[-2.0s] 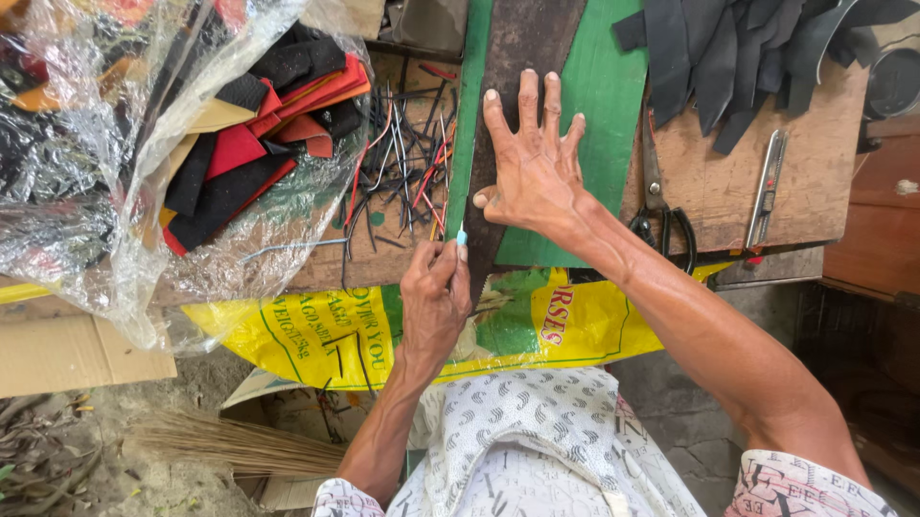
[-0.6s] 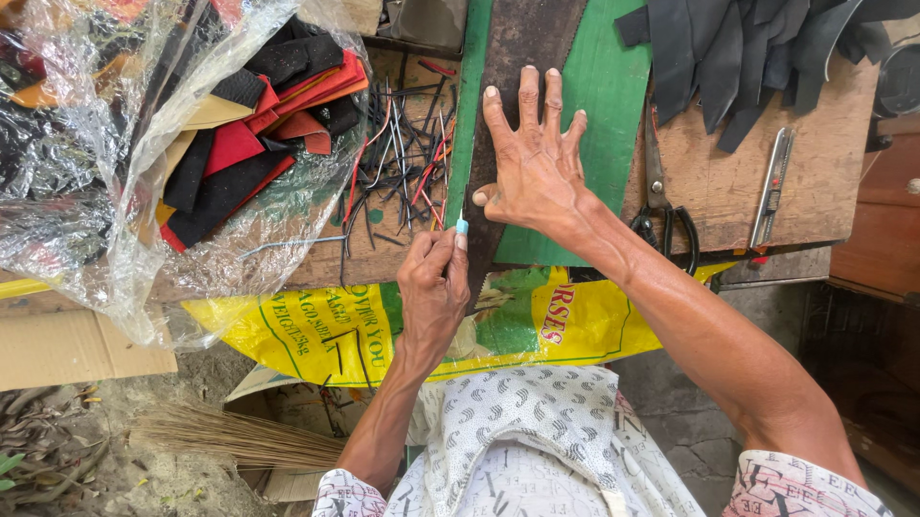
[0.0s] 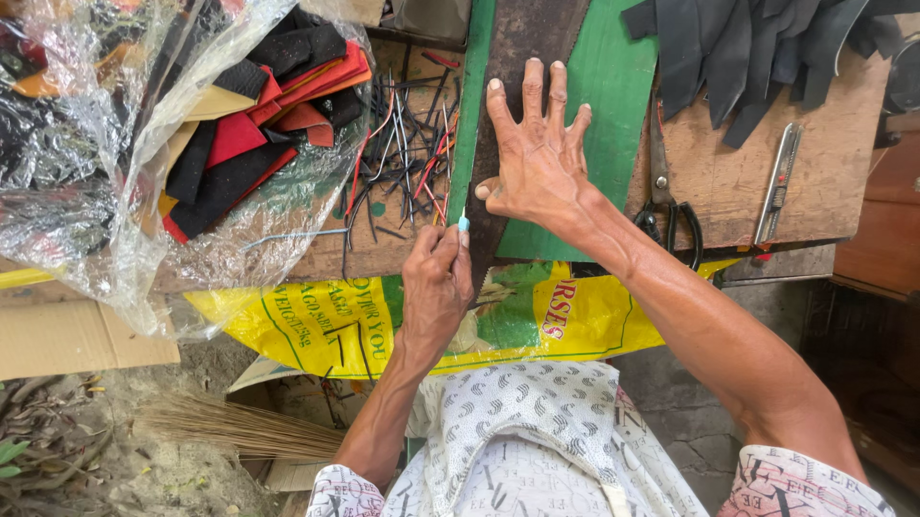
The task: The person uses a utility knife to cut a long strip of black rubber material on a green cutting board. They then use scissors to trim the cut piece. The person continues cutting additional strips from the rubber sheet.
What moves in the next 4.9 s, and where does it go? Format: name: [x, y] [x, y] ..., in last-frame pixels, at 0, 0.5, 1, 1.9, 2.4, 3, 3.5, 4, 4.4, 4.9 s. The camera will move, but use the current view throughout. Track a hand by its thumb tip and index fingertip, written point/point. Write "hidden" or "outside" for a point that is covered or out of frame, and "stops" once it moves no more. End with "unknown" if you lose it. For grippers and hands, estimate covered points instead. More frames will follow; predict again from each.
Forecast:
light blue utility knife: [463, 227] [450, 253] [469, 221] [467, 246] [468, 219] [466, 228] [439, 311] [287, 304] [399, 302] [458, 296]
rusty saw blade: [526, 55] [526, 55] [526, 55] [526, 55] [526, 55] [526, 55] [526, 55] [461, 74] [495, 66] [506, 57]
black rubber strip with pointed end: hidden hidden hidden hidden hidden hidden hidden [481, 152] [547, 212] [549, 203]
left hand: [463, 243]/[463, 236] [448, 258]/[449, 245] [462, 230]/[462, 221] [460, 256]/[460, 254] [459, 225]/[459, 216] [461, 236]/[463, 237] [455, 284]/[438, 264] [331, 254]/[311, 225] [418, 265]/[404, 246] [490, 270]/[469, 247]
right hand: [484, 200]/[496, 88] [481, 200]/[493, 87] [482, 198]/[494, 87] [483, 195]/[493, 84] [481, 198]/[490, 87] [484, 197]/[492, 88] [472, 195]/[488, 94] [480, 144]/[506, 89] [548, 225]/[563, 153] [561, 236]/[590, 200]

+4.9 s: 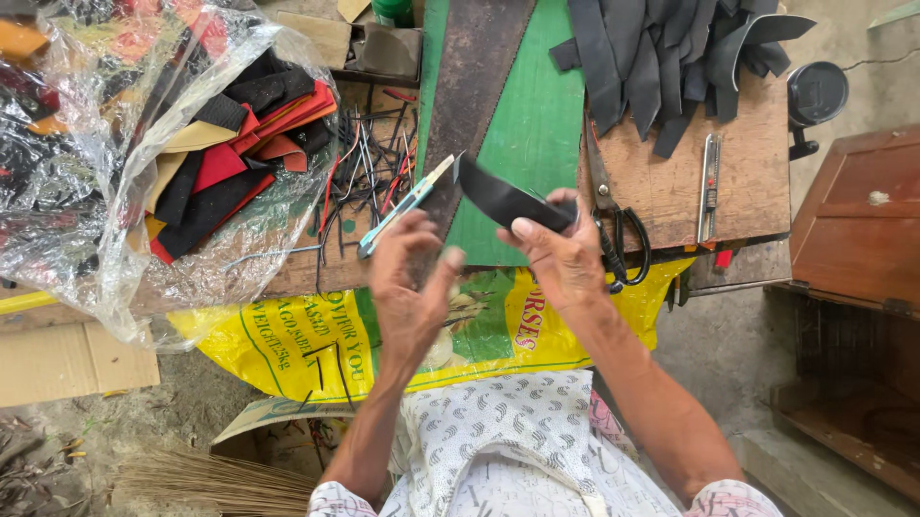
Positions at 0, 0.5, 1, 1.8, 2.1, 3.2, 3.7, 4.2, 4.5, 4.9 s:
light blue utility knife: [405, 205] [325, 236] stops
black rubber strip with pointed end: [510, 203] [432, 212] [423, 227] [433, 229] [403, 214] [387, 202] stops
black-handled scissors: [604, 198] [604, 198] [604, 198] [604, 198] [602, 194] [468, 312] [473, 309] [477, 309] [477, 310] [484, 306]
left hand: [461, 259]/[441, 240] [448, 254]/[426, 212] [435, 256]/[421, 218] [448, 270]/[435, 226] [426, 262]/[407, 211] [423, 253]/[391, 197] [426, 252]/[392, 198] [427, 252]/[394, 200] [428, 252]/[394, 199] [416, 247]/[390, 202]
right hand: [522, 228]/[547, 198] [467, 269]/[470, 266] [483, 258]/[471, 264] [483, 267]/[478, 264] [609, 247]/[627, 215] [455, 367]/[475, 357] [467, 354]/[480, 352] [481, 353]/[489, 350] [481, 353]/[490, 351] [468, 351]/[494, 356]

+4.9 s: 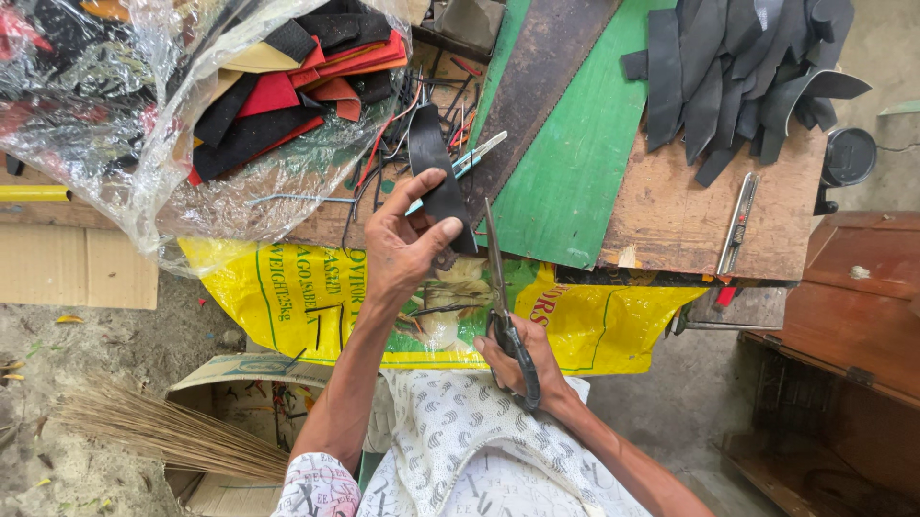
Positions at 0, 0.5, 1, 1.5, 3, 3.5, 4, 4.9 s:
black rubber strip with pointed end: [438, 175] [436, 190] [470, 232] [481, 244] [485, 249] [481, 251] [487, 265] [481, 259]
black-handled scissors: [500, 302] [598, 213] [551, 264] [518, 289] [510, 310] stops
left hand: [456, 226]/[440, 176] [443, 233]/[433, 200] [471, 237]/[472, 205] [485, 246]/[480, 204] [486, 242]/[477, 201] [483, 247]/[475, 209] [489, 262]/[483, 220] [482, 251]/[473, 208]
right hand: [478, 343]/[503, 352] [568, 259]/[622, 233] [521, 307]/[535, 305] [490, 331]/[501, 324] [501, 333]/[497, 323] [497, 333]/[492, 319] [491, 322]/[488, 311] [502, 339]/[482, 312]

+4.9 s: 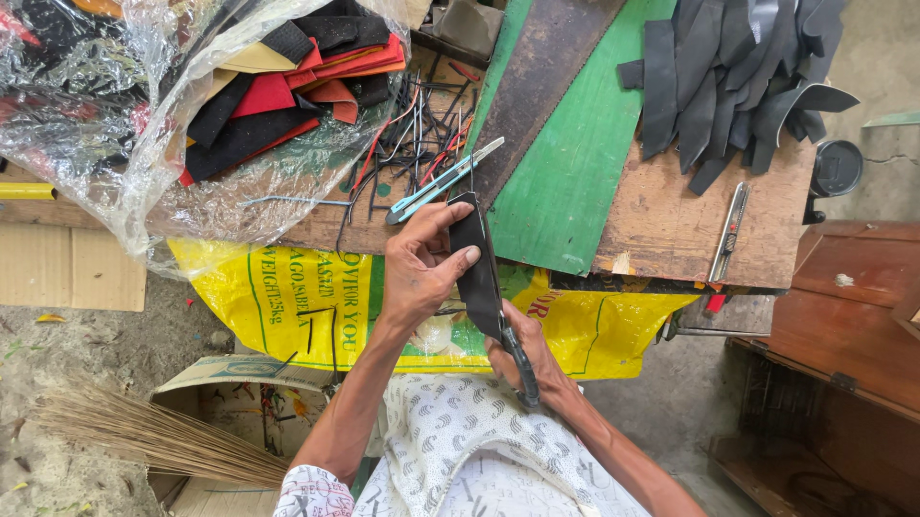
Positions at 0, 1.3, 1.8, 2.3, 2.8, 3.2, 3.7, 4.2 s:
light blue utility knife: [441, 184] [441, 184] [441, 184] [441, 184] [441, 184] [441, 184] [448, 181] [469, 174]
black rubber strip with pointed end: [476, 261] [481, 270] [459, 264] [453, 259] [482, 252] [514, 252] [776, 142] [761, 125]
black-handled scissors: [503, 319] [505, 319] [564, 260] [598, 213] [606, 209] stops
left hand: [477, 253]/[468, 210] [481, 265]/[474, 221] [459, 258]/[454, 220] [447, 247]/[438, 216] [462, 221]/[450, 204] [470, 244]/[473, 241] [442, 197]/[430, 165] [459, 189]/[457, 163]
right hand: [496, 341]/[476, 314] [489, 341]/[482, 323] [535, 295]/[563, 299] [570, 257]/[609, 229] [499, 295]/[497, 282] [561, 255]/[577, 254] [767, 132]/[792, 86] [736, 247]/[763, 236]

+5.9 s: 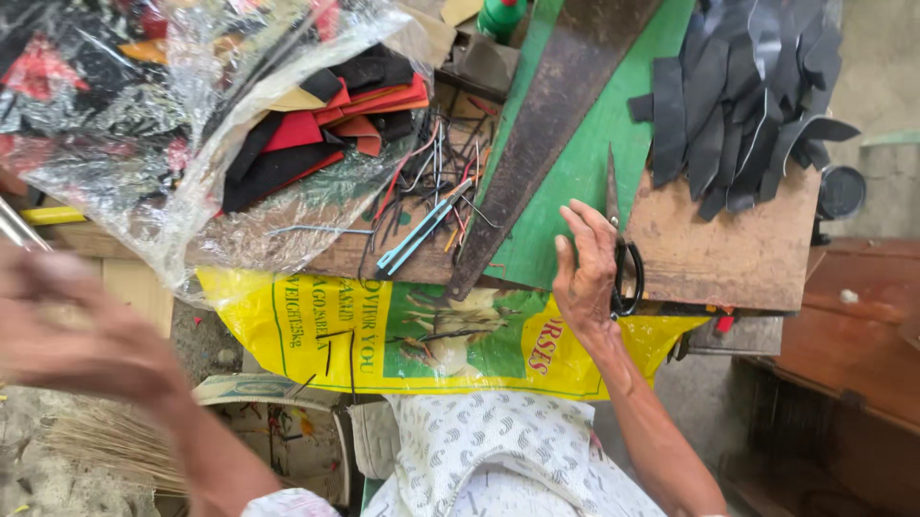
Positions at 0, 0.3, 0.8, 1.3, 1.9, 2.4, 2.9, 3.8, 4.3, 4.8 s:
light blue utility knife: [421, 231] [433, 213] [368, 287] [326, 247] [341, 261] [349, 277] [354, 272] [354, 277] stops
rusty saw blade: [555, 93] [555, 93] [555, 93] [529, 85] [535, 89] [556, 94] stops
silver utility knife: [17, 227] [1, 215] stops
black rubber strip: hidden hidden hidden hidden hidden hidden hidden hidden [353, 83] [445, 203]
left hand: [61, 277]/[65, 275] [427, 238]/[418, 204] [402, 283]/[390, 275] [380, 238]/[378, 222] [395, 259]/[395, 248] [378, 264]/[384, 264] [385, 253]/[394, 252] [386, 252]/[395, 248] [386, 254]/[393, 248] [391, 263]/[396, 256]
right hand: [562, 236]/[565, 206] [495, 236]/[501, 215] [511, 241]/[504, 230] [420, 320]/[424, 257] [489, 299]/[483, 293] [439, 179]/[431, 166] [331, 120]/[332, 91] [316, 136]/[332, 127] [299, 113]/[323, 115] [444, 177]/[426, 150]

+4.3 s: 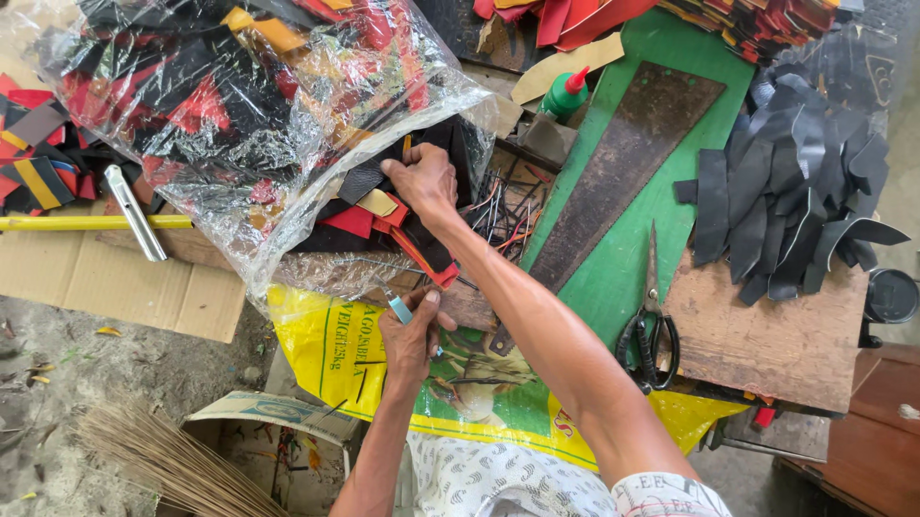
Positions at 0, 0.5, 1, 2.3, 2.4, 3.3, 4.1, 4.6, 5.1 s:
light blue utility knife: [400, 309] [397, 311] [428, 288] [470, 340] [463, 340] [481, 356] [448, 325] [407, 262] [408, 276]
rusty saw blade: [615, 175] [615, 175] [615, 175] [615, 175] [615, 175] [615, 175] [609, 181] [594, 166] [593, 169]
black rubber strip: [436, 144] [501, 257] [491, 305] [505, 362] [497, 372] [556, 325] [573, 286] [581, 264] [564, 237]
left hand: [434, 294]/[439, 290] [438, 302]/[442, 297] [475, 285]/[475, 286] [498, 352]/[485, 376] [491, 351]/[479, 376] [516, 361]/[515, 372] [486, 331]/[472, 314] [452, 269]/[459, 265] [451, 280]/[462, 276]
right hand: [386, 161]/[403, 165] [505, 234]/[493, 209] [498, 332]/[506, 315] [515, 374]/[528, 367] [511, 381]/[522, 373] [591, 280]/[583, 290] [588, 264]/[597, 242] [595, 323]/[580, 278] [536, 288]/[547, 260]

